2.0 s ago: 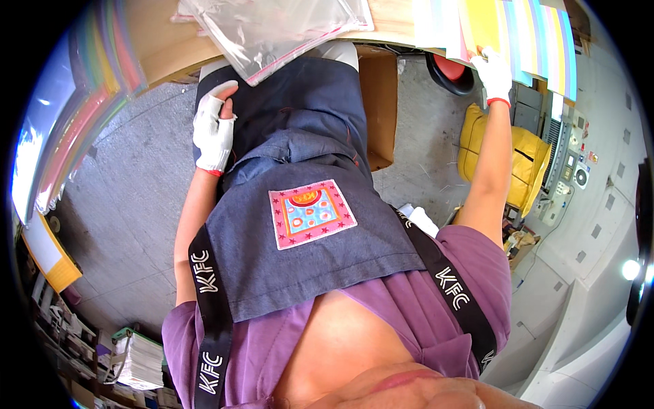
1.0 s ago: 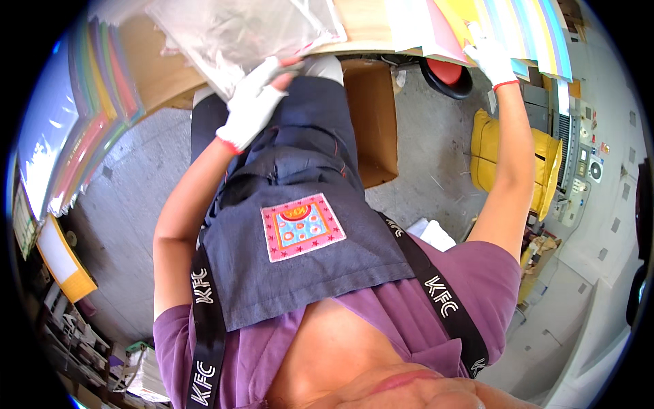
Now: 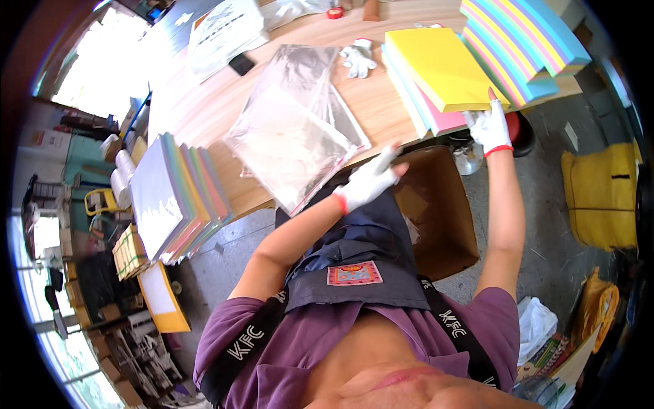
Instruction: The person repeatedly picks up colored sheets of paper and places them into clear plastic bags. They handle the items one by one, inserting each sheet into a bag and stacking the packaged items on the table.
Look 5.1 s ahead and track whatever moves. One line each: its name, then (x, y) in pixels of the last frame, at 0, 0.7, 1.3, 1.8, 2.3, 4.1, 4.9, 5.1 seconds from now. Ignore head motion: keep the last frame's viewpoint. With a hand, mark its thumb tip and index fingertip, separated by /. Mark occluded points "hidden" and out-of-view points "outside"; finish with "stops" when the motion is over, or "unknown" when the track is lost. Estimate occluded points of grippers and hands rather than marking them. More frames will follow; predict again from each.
yellow paper stack: (445, 67) (356, 160) (326, 158) (323, 157) (306, 162) (298, 142) (294, 150) (294, 151)
clear plastic bag: (291, 145) (256, 129) (251, 130) (243, 130) (246, 146) (296, 154) stops
left hand: (406, 173)/(399, 153) (273, 174)/(269, 166) (268, 178)/(264, 172) (258, 170)/(248, 163) (297, 193)/(296, 183) (294, 213)/(299, 213) (290, 218)/(296, 219) (285, 215)/(288, 216)
right hand: (489, 89)/(476, 90) (421, 149)/(407, 145) (375, 159)/(368, 157) (374, 166)/(366, 164) (354, 175)/(352, 168) (332, 168)/(321, 169) (358, 172)/(360, 174) (475, 149)/(475, 157)

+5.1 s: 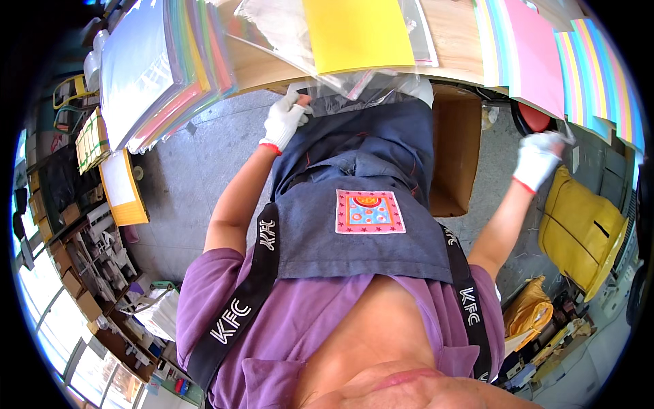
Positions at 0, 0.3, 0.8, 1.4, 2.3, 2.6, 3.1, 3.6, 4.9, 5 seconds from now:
yellow paper stack: (358, 31) (355, 31) (356, 39) (354, 48) (130, 80) (129, 58) stops
clear plastic bag: (358, 39) (354, 39) (356, 41) (354, 48) (130, 80) (129, 58) stops
left hand: (304, 99)/(307, 102) (315, 88)/(328, 76) (308, 105)/(310, 100) (301, 87)/(307, 86) (101, 131)/(107, 121) (165, 149)/(165, 142) (306, 102)/(305, 87) (317, 108)/(317, 93) (440, 81)/(450, 72) (487, 73)/(489, 76)
right hand: (536, 134)/(533, 140) (439, 114)/(444, 94) (408, 97)/(410, 95) (410, 70)/(403, 78) (163, 54)/(187, 45) (340, 33)/(336, 29) (519, 90)/(537, 85) (525, 95)/(536, 92) (534, 94)/(530, 80) (534, 91)/(530, 77)

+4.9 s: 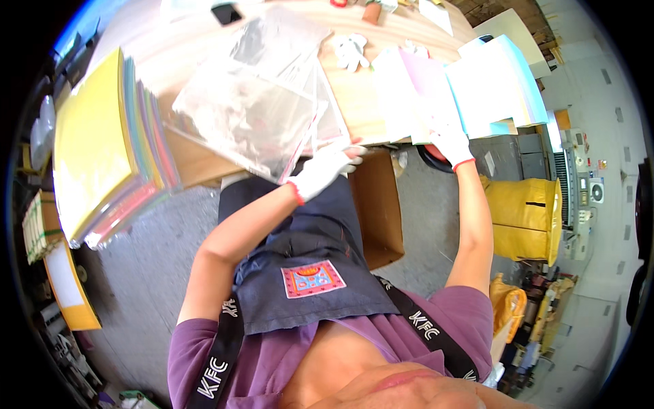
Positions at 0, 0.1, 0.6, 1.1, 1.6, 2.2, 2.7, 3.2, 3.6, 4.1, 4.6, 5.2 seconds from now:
pink paper stack: (427, 87) (431, 87) (432, 98) (426, 93) (406, 106) (316, 166) (308, 151) (305, 150) (299, 155) (301, 155) (294, 137) (291, 112)
clear plastic bag: (247, 118) (247, 118) (247, 118) (247, 118) (254, 101) (237, 96) (238, 91) (231, 112) (234, 113) (248, 126) (294, 141) (293, 125)
left hand: (355, 153)/(361, 142) (392, 134)/(394, 134) (419, 109)/(418, 128) (355, 153)/(343, 125) (252, 146)/(249, 132) (229, 157)/(230, 146) (224, 141)/(226, 127) (274, 150)/(281, 142) (268, 172)/(282, 166) (274, 189)/(277, 182) (291, 204)/(295, 203) (262, 194)/(265, 196)
right hand: (434, 133)/(429, 124) (433, 131)/(428, 121) (450, 133)/(441, 136) (451, 122)/(441, 117) (447, 141)/(438, 130) (372, 171)/(358, 170) (354, 171)/(344, 171) (352, 179)/(343, 178) (337, 186)/(331, 183) (334, 187)/(330, 188) (315, 180)/(308, 176) (300, 177)/(296, 170)

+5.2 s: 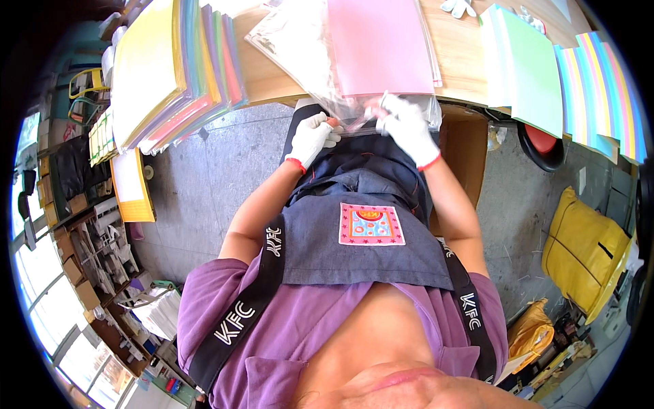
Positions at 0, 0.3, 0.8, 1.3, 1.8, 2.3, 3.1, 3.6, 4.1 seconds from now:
pink paper stack: (378, 43) (375, 45) (380, 47) (391, 48) (384, 44) (375, 81) (326, 57) (138, 82) (141, 79)
clear plastic bag: (378, 56) (376, 61) (380, 58) (390, 60) (383, 55) (375, 81) (326, 57) (138, 82) (141, 79)
left hand: (333, 122)/(338, 125) (329, 123)/(331, 128) (320, 125)/(327, 130) (319, 121)/(324, 110) (331, 122)/(350, 110) (320, 122)/(325, 128) (281, 98)/(272, 100) (112, 131)/(113, 124) (248, 138)/(243, 129)
right hand: (376, 113)/(374, 105) (384, 94)/(378, 76) (331, 129)/(337, 126) (479, 191)/(480, 192) (427, 108)/(419, 96) (421, 128)/(422, 132) (396, 95)/(393, 84) (173, 64)/(197, 57) (479, 77)/(483, 68)

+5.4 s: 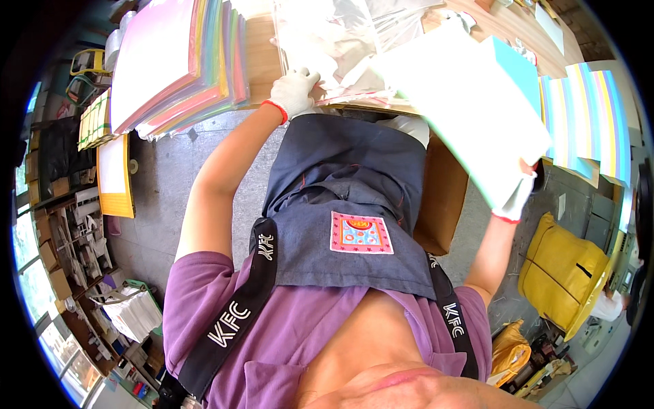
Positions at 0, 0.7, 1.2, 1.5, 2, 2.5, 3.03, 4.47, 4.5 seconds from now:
green paper stack: (465, 107) (383, 116) (379, 108) (378, 103) (368, 92) (383, 66) (382, 69) (381, 72) (380, 76)
clear plastic bag: (327, 43) (317, 34) (308, 33) (309, 42) (352, 74) (383, 75) (378, 82) stops
left hand: (309, 97)/(314, 82) (293, 85)/(300, 77) (294, 88)/(295, 83) (324, 108)/(326, 104) (358, 139)/(364, 129) (360, 151)/(366, 150) (322, 137)/(325, 142) (320, 139)/(331, 131) (320, 141)/(329, 133)
right hand: (520, 158)/(509, 145) (427, 151)/(414, 141) (417, 145)/(410, 133) (413, 144)/(407, 131) (392, 137)/(390, 126) (388, 120)/(383, 114) (350, 147)/(347, 141) (411, 147)/(406, 134) (411, 149)/(407, 139)

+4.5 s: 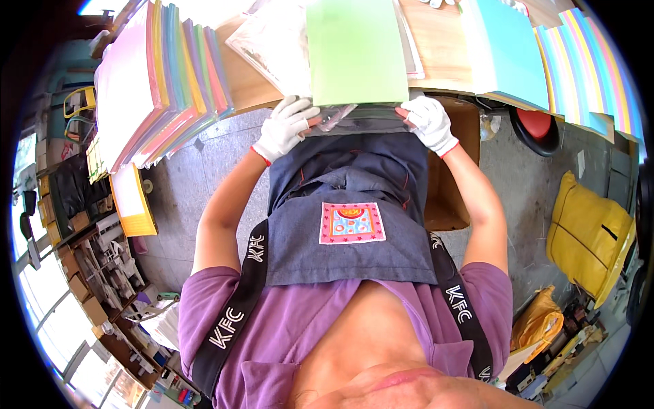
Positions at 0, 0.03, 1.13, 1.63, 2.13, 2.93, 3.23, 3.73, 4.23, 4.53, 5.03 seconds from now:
green paper stack: (357, 51) (356, 56) (289, 49) (126, 96) (120, 80) stops
clear plastic bag: (357, 61) (356, 64) (289, 49) (126, 96) (120, 80) stops
left hand: (309, 132)/(318, 122) (309, 134)/(316, 125) (244, 108)/(236, 106) (107, 160)/(106, 151) (245, 149)/(241, 137) (299, 136)/(300, 123) (299, 136)/(300, 122) (299, 137)/(304, 126) (497, 66)/(496, 77) (496, 54)/(495, 80) (409, 91)/(397, 62)
right hand: (407, 122)/(399, 110) (407, 125)/(401, 114) (378, 73)/(367, 66) (146, 80)/(179, 70) (482, 76)/(494, 71) (506, 89)/(519, 87) (507, 88)/(519, 84) (521, 87)/(533, 85) (510, 83)/(521, 83) (528, 98)/(519, 95) (536, 83)/(528, 76)

